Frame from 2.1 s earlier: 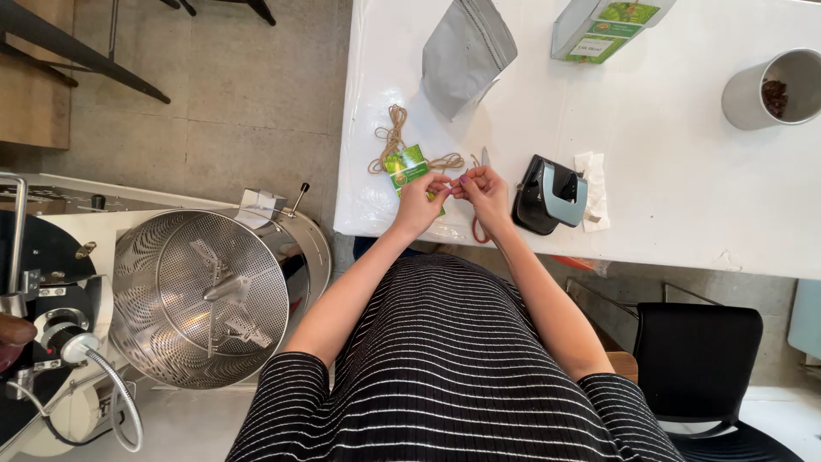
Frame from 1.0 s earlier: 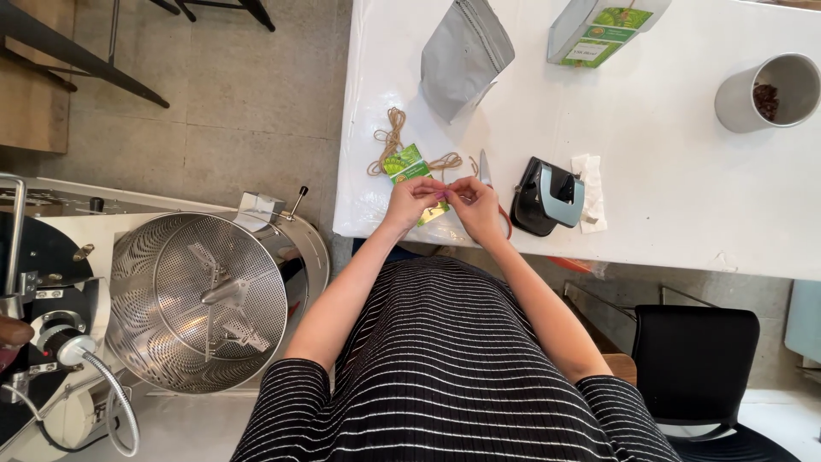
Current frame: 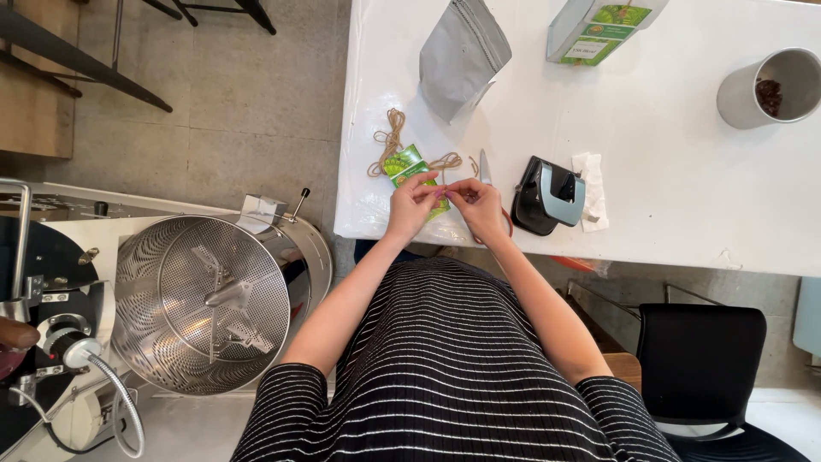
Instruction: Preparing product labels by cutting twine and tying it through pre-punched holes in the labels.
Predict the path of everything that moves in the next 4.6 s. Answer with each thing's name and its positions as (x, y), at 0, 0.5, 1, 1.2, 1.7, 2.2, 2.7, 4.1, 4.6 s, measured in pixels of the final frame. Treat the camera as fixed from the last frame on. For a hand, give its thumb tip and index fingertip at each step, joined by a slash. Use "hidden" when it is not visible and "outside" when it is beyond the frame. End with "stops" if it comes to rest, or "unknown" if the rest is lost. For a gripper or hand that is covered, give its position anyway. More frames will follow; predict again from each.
left hand: (441, 194)/(438, 173) (444, 194)/(439, 164) (441, 195)/(429, 163) (442, 193)/(429, 164) (443, 196)/(436, 158) (445, 193)/(432, 158) (448, 195)/(433, 154) (454, 196)/(458, 176) (465, 185)/(468, 188)
right hand: (446, 194)/(448, 186) (448, 194)/(449, 183) (449, 195)/(449, 189) (451, 196)/(451, 192) (449, 194)/(449, 188) (452, 194)/(451, 188) (454, 185)/(456, 183) (465, 173)/(468, 172) (469, 174)/(469, 175)

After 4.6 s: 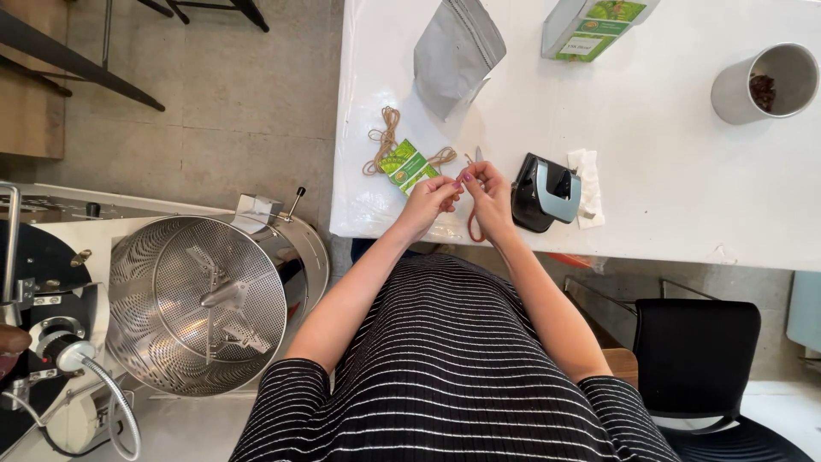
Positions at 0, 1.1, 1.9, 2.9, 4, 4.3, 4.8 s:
green product label: (409, 169) (418, 174) (427, 170) (426, 173) (437, 170) (430, 171) (428, 172)
left hand: (461, 182)/(463, 185) (426, 166)/(428, 164) (434, 196)/(429, 198) (443, 197)/(440, 193) (442, 185)/(440, 184) stops
right hand: (465, 172)/(464, 173) (443, 189)/(439, 178) (438, 191)/(435, 191) (440, 197)/(443, 189) (439, 192)/(437, 192) (446, 189)/(447, 188) (442, 191)/(443, 181)

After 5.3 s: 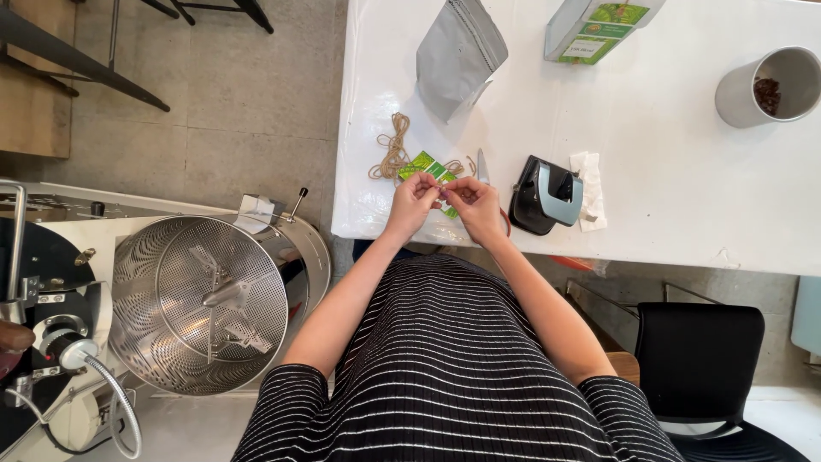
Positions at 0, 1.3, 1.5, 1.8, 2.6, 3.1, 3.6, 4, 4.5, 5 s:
green product label: (428, 173) (428, 175) (428, 174) (427, 176) (423, 175) (422, 179) (421, 179) (427, 186) stops
left hand: (440, 187)/(437, 183) (452, 189)/(444, 186) (449, 185)/(446, 185) (446, 185)/(442, 184) (449, 187)/(446, 180) (451, 195)/(449, 185) (451, 186)/(451, 181) (456, 192)/(454, 182) (456, 195)/(454, 185) (452, 191)/(457, 194)
right hand: (442, 193)/(444, 184) (450, 193)/(450, 184) (447, 193)/(450, 183) (451, 189)/(450, 178) (447, 191)/(450, 185) (459, 184)/(461, 181) (457, 184)/(459, 181) (460, 179)/(459, 179) (464, 178)/(463, 179) (453, 201)/(457, 167)

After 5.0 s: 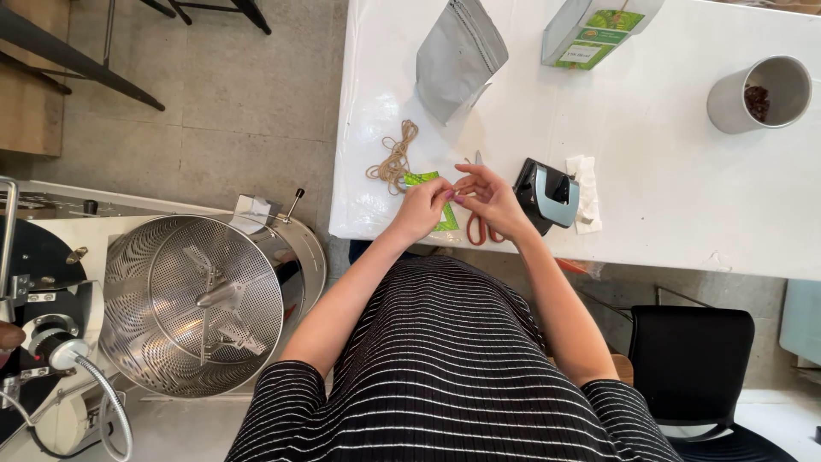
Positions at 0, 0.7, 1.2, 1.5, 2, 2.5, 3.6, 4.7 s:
green product label: (431, 190) (431, 188) (430, 189) (433, 190) (435, 190) (436, 189) (441, 179) (448, 179)
left hand: (452, 191)/(457, 194) (461, 197)/(457, 206) (466, 197)/(463, 206) (459, 194)/(459, 202) (460, 197)/(460, 201) (465, 201)/(462, 206) (449, 196)/(444, 193) (446, 189)/(442, 174)
right hand: (453, 201)/(457, 167) (466, 208)/(468, 201) (476, 205)/(478, 203) (471, 200)/(467, 185) (476, 196)/(469, 190) (473, 191)/(473, 189) (446, 205)/(446, 203) (450, 198)/(450, 198)

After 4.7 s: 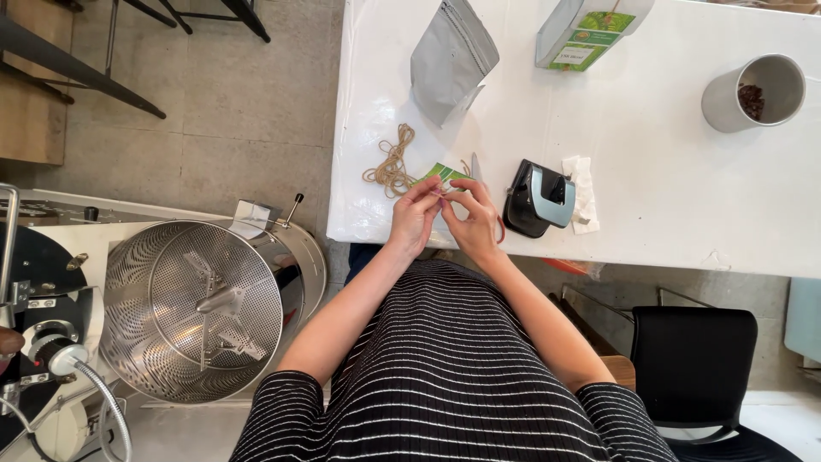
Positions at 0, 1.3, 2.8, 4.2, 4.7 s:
green product label: (443, 180) (440, 182) (445, 205) (440, 191) (440, 198)
left hand: (442, 190)/(437, 175) (447, 188)/(446, 185) (452, 189)/(455, 183) (455, 192)/(452, 184) (458, 190)/(459, 185)
right hand: (445, 199)/(445, 198) (450, 202)/(450, 199) (464, 193)/(459, 186) stops

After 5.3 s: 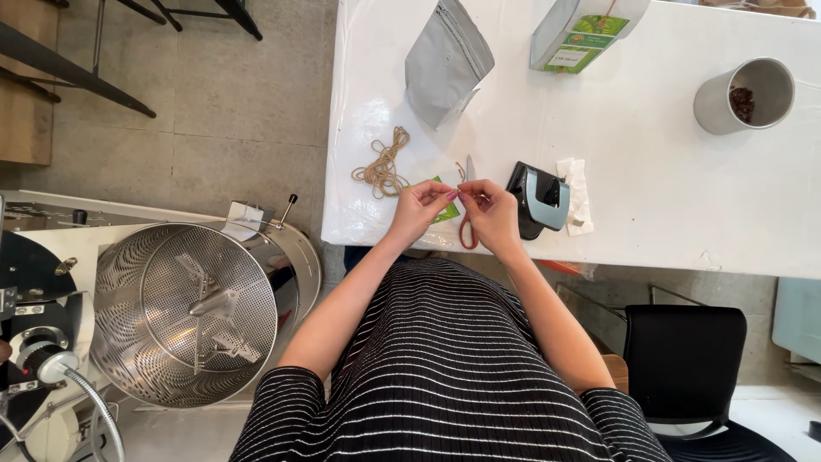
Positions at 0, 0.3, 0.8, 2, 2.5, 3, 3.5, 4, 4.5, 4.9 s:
green product label: (436, 201) (439, 205) (440, 205) (440, 217) (429, 180) (428, 183) (427, 174) stops
left hand: (458, 194)/(455, 188) (461, 199)/(454, 193) (460, 193)/(459, 188) (448, 195)/(451, 193) (442, 198)/(440, 193) (441, 188)/(438, 176) (441, 192)/(438, 183) (443, 193)/(436, 165) (457, 198)/(454, 171) (452, 194)/(455, 174)
right hand: (460, 195)/(459, 187) (465, 194)/(465, 187) (477, 184)/(486, 186) (456, 202)/(457, 201) (443, 201)/(439, 201) (438, 200)/(439, 197) (447, 198)/(446, 195) (442, 201)/(444, 191) (451, 194)/(460, 176) (454, 195)/(467, 180)

